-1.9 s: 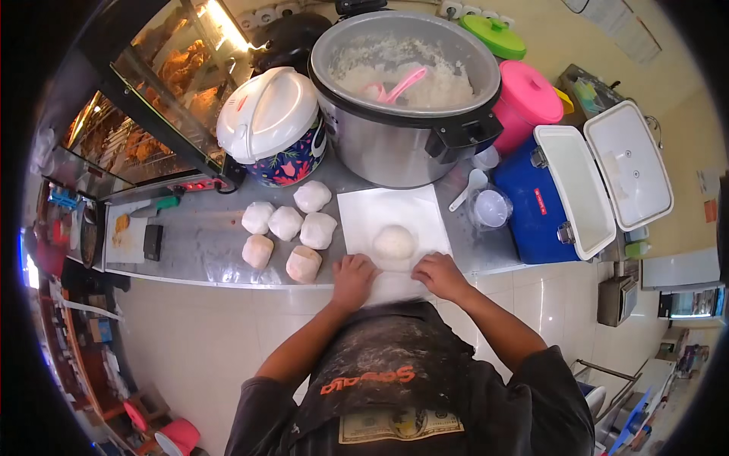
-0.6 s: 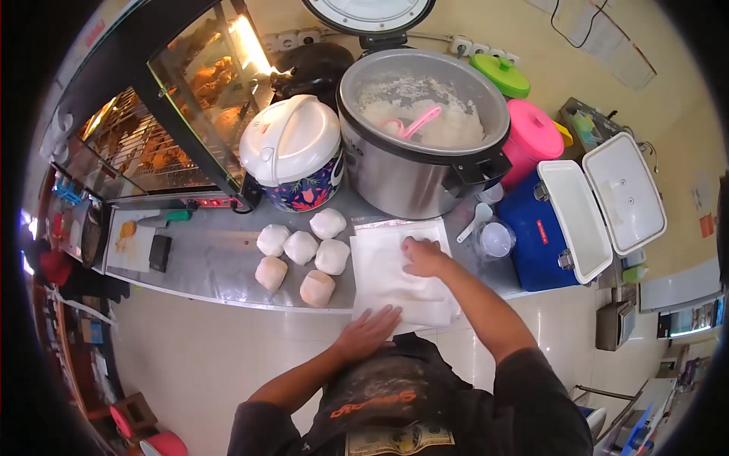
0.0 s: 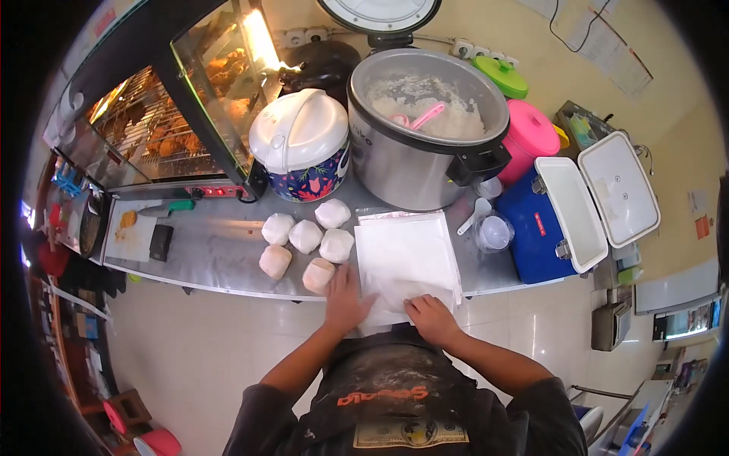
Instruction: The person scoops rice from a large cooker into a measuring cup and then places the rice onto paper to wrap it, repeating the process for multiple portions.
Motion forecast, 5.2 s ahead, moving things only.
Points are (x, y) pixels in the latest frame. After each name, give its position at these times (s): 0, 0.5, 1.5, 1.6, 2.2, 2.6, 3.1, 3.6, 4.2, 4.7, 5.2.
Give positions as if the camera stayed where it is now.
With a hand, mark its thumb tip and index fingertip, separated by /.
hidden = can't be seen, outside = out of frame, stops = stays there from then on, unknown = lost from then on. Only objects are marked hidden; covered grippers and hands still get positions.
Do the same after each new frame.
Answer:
pink measuring scoop: (415, 119) (415, 119) (415, 119) (415, 119) (415, 119) (415, 119) (399, 139) (390, 136) (468, 202) (403, 266) (463, 235)
rice portion in white wrapping paper: (401, 292) (402, 297) (402, 279) (403, 280) (392, 256) (325, 275) (251, 266) (254, 254) stops
left hand: (374, 297)/(360, 271) (378, 316)/(386, 303) (386, 288)/(383, 281) (389, 291)/(383, 283) (388, 252)/(388, 258) (313, 271)/(311, 264) (240, 265)/(233, 268) (293, 300)/(283, 297) (365, 296)/(361, 276) (374, 297)/(373, 275) (376, 297)/(373, 274)
right hand: (416, 318)/(408, 304) (423, 318)/(421, 305) (423, 284)/(422, 275) (421, 288)/(420, 276) (398, 269)/(397, 258) (384, 250)/(381, 239) (432, 135)/(433, 130) (419, 140)/(424, 135) (470, 241)/(468, 240) (420, 296)/(421, 267) (472, 269)/(487, 241)

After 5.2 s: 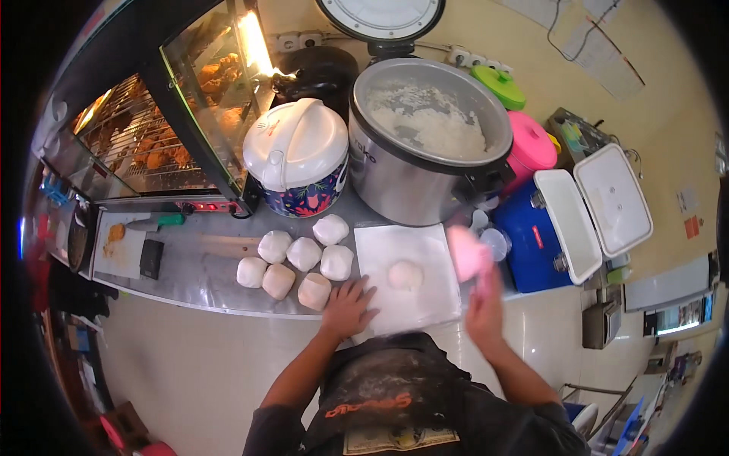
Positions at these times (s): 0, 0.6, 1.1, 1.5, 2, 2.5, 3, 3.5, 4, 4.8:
pink measuring scoop: (467, 253) (385, 124) (434, 159) (445, 150) (426, 149) (412, 136) stops
left hand: (376, 312)/(372, 289) (374, 309)/(365, 292) (375, 308)/(368, 291) (374, 311)/(367, 294) (375, 315)/(367, 298) (373, 309)/(366, 291) (380, 324)/(379, 313) (378, 316)/(380, 313) (377, 312)/(375, 313) (385, 307)/(383, 297)
right hand: (475, 285)/(490, 258) (399, 127)/(398, 124) (460, 156)/(450, 153) (473, 150)/(470, 150) (444, 144)/(450, 150) (441, 110)/(431, 100) (426, 311)/(427, 305) (425, 305)/(426, 303) (421, 318)/(419, 310) (421, 302)/(430, 296)

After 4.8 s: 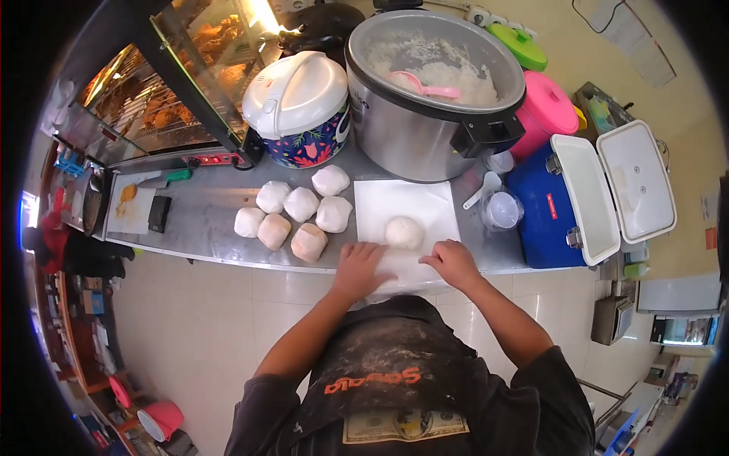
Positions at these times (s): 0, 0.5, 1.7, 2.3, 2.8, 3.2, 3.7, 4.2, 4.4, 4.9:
rice portion in white wrapping paper: (403, 234) (400, 255) (397, 252) (397, 262) (400, 252) (401, 257) (403, 243) (382, 255) (342, 268) (276, 195)
left hand: (384, 265)/(382, 254) (366, 264)/(369, 263) (396, 289)/(392, 263) (372, 280)/(376, 267) (382, 245)/(384, 236) (383, 264)/(381, 258) (405, 228)/(398, 241) (380, 247)/(383, 241) (336, 258)/(338, 252) (283, 190)/(278, 190)
right hand: (422, 264)/(433, 259) (443, 275)/(447, 277) (409, 265)/(409, 262) (417, 286)/(417, 275) (421, 264)/(426, 249) (418, 265)/(422, 259) (411, 262)/(415, 250) (388, 239)/(384, 236) (371, 252)/(381, 227) (450, 74)/(453, 72)

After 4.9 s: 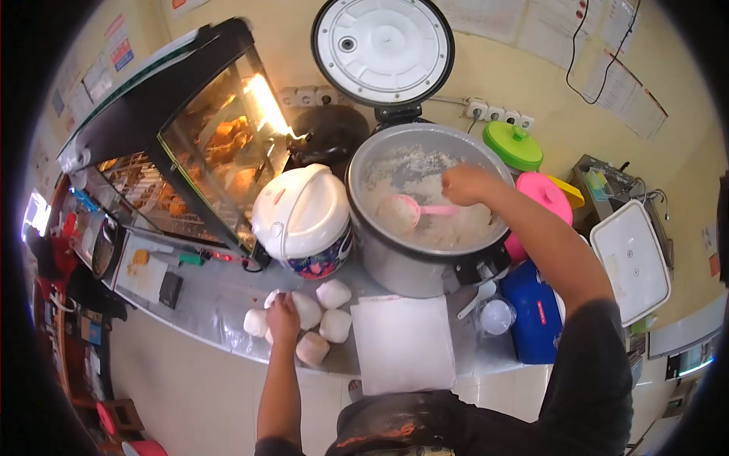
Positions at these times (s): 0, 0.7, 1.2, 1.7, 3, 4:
pink measuring scoop: (412, 211) (402, 190) (424, 335) (463, 295) (417, 193) (417, 193)
left hand: (288, 297)/(283, 296) (368, 383)/(362, 366) (379, 380)/(377, 358) (380, 390)/(381, 372) (387, 379)/(384, 371) (399, 380)/(391, 376)
right hand: (444, 193)/(448, 189) (432, 198)/(429, 198) (446, 354)/(444, 332) (468, 335)/(480, 307) (427, 377)/(433, 374) (411, 381)/(412, 377)

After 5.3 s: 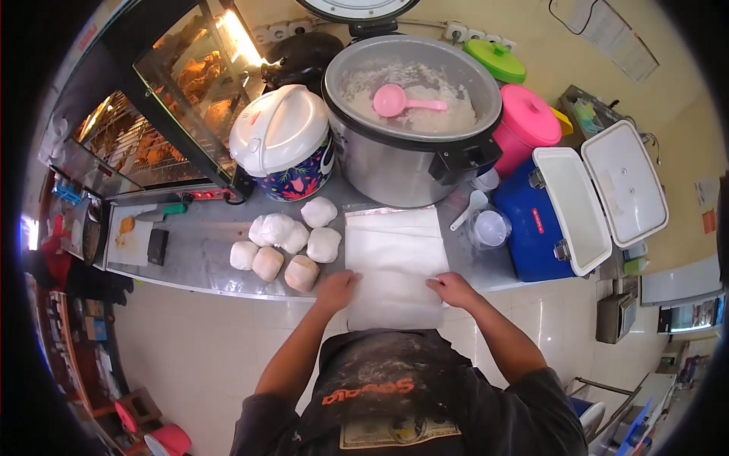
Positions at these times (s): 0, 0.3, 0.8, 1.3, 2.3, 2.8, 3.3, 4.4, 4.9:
rice portion in white wrapping paper: (394, 282) (393, 280) (393, 281) (392, 283) (391, 270) (392, 278) (392, 263) (245, 223) (239, 225)
left hand: (356, 278)/(350, 283) (382, 326)/(387, 302) (392, 315)/(391, 287) (378, 301)/(377, 284) (374, 276)/(373, 267) (375, 288)/(373, 277) (391, 241)/(384, 259) (241, 222)/(227, 227) (371, 315)/(359, 309)
right hand: (427, 284)/(435, 289) (406, 254)/(405, 236) (404, 282)/(402, 279) (413, 304)/(410, 288) (414, 277)/(414, 267) (411, 288)/(412, 275) (396, 281)/(401, 269) (387, 300)/(381, 263) (402, 281)/(401, 272)

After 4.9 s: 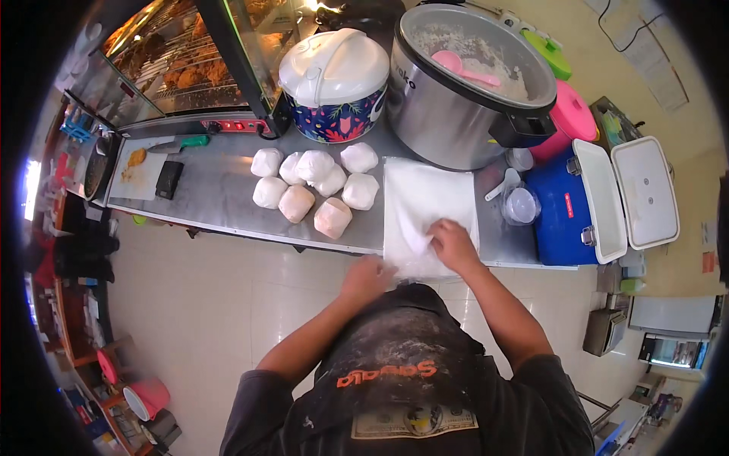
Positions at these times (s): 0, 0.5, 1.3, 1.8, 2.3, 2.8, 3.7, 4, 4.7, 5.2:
bunch of white paper sheets: (429, 219) (430, 221) (429, 217) (427, 218) (432, 226) (436, 220) (589, 268) (563, 212) (547, 241) (353, 158)
white paper sheet: hidden hidden hidden hidden (426, 176) (426, 176) (427, 191) (432, 190) (437, 190) (438, 225)
pink-printed plastic paper packet: hidden hidden hidden hidden hidden hidden (432, 248) (432, 248) (433, 242) (415, 230)
left hand: (394, 273)/(381, 267) (412, 265)/(408, 262) (401, 259)/(403, 251) (384, 270)/(380, 264) (395, 270)/(387, 269) (397, 201)/(417, 215) (401, 190)/(399, 189) (402, 200)/(379, 172) (401, 188)/(394, 169) (337, 216)/(332, 202)
right hand: (429, 243)/(429, 234) (431, 291)/(429, 279) (435, 255)/(438, 251) (412, 273)/(409, 255) (419, 271)/(418, 264) (431, 270)/(429, 259) (646, 297)/(649, 276) (594, 248)/(595, 228) (567, 261)/(568, 247) (411, 272)/(410, 258)

